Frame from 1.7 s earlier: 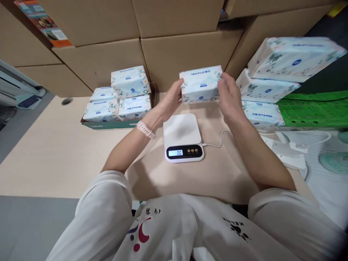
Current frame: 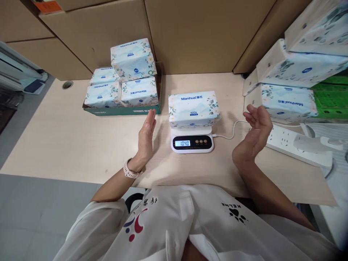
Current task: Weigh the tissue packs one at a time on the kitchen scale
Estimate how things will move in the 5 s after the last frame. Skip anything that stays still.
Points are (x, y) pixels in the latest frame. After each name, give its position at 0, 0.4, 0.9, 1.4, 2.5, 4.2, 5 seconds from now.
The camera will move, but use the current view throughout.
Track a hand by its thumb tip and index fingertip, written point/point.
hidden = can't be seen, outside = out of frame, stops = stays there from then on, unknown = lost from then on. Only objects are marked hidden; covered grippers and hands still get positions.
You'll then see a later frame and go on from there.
floral Manhua tissue pack: (194, 109) (194, 109) (194, 109) (194, 109) (190, 105) (133, 77) (133, 77)
floral Manhua tissue pack: (322, 25) (322, 25) (322, 25) (322, 25) (322, 25) (228, 78) (195, 111)
left hand: (146, 121)/(154, 108) (146, 121)/(155, 108) (147, 121)/(155, 109) (148, 122)/(157, 109) (164, 120)/(169, 102) (194, 89)/(211, 76) (144, 123)/(152, 105)
right hand: (255, 131)/(257, 105) (255, 131)/(260, 107) (252, 133)/(258, 108) (246, 130)/(247, 107) (213, 116)/(204, 107) (246, 99)/(230, 85) unknown

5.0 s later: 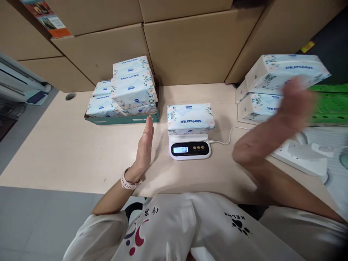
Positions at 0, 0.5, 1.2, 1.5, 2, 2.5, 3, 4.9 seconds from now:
left hand: (143, 131)/(151, 115) (146, 134)/(154, 118) (148, 134)/(158, 118) (148, 133)/(158, 118) unknown

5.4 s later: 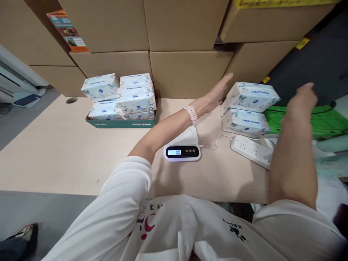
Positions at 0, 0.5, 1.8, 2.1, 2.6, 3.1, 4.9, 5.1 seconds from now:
floral Manhua tissue pack: (252, 96) (218, 90) (184, 122) (184, 122) (184, 122) (179, 121) (100, 98) (100, 98)
floral Manhua tissue pack: (246, 122) (246, 122) (246, 122) (246, 122) (246, 122) (246, 122) (237, 110) (201, 108)
left hand: (231, 77)/(242, 95) (198, 90)/(209, 94) (142, 130)/(149, 132) (144, 130)/(149, 132) (146, 132)/(155, 126) (156, 132)/(162, 120) (221, 100)/(236, 115) (179, 106)/(193, 110)

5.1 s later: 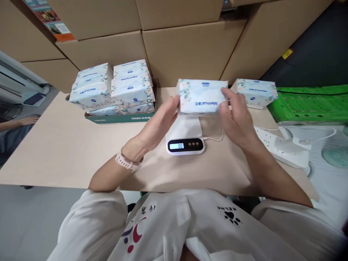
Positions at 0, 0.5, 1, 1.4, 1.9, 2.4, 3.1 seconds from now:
floral Manhua tissue pack: (203, 96) (181, 116) (185, 114) stops
left hand: (175, 95)/(193, 99) (151, 117)/(168, 117) (147, 124)/(158, 117) (145, 124)/(159, 119) (146, 125)/(160, 119) (147, 125)/(159, 123) (148, 126)/(160, 119)
right hand: (222, 102)/(220, 89) (201, 119)/(198, 107) (216, 127)/(214, 112) (219, 127)/(215, 113) (217, 128)/(209, 117) (216, 128)/(207, 122) (216, 128)/(207, 120)

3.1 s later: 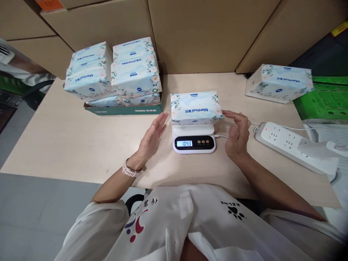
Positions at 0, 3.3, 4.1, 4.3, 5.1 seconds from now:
floral Manhua tissue pack: (279, 82) (249, 57) (193, 109) stops
left hand: (154, 122)/(167, 113) (231, 54)/(240, 58) (169, 121)/(180, 109) (154, 121)/(156, 105) (151, 129)/(159, 109)
right hand: (233, 126)/(223, 115) (275, 43)/(266, 38) (213, 115)/(209, 99) (235, 123)/(238, 98) (241, 136)/(247, 107)

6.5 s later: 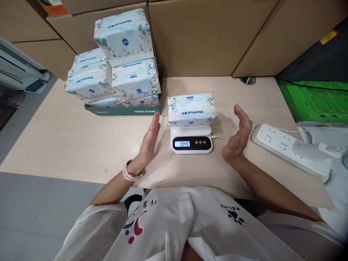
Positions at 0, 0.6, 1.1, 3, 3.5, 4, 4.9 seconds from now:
floral Manhua tissue pack: (89, 82) (89, 82) (89, 82) (89, 82) (89, 82) (62, 97) (192, 112)
left hand: (150, 128)/(160, 111) (149, 127)/(159, 110) (150, 126)/(160, 110) (35, 68)/(35, 66) unknown
right hand: (233, 139)/(240, 110) (235, 137)/(242, 109) (225, 132)/(233, 106) (99, 110)/(97, 90) (95, 103)/(106, 83) (58, 105)/(75, 83) (214, 126)/(216, 104)

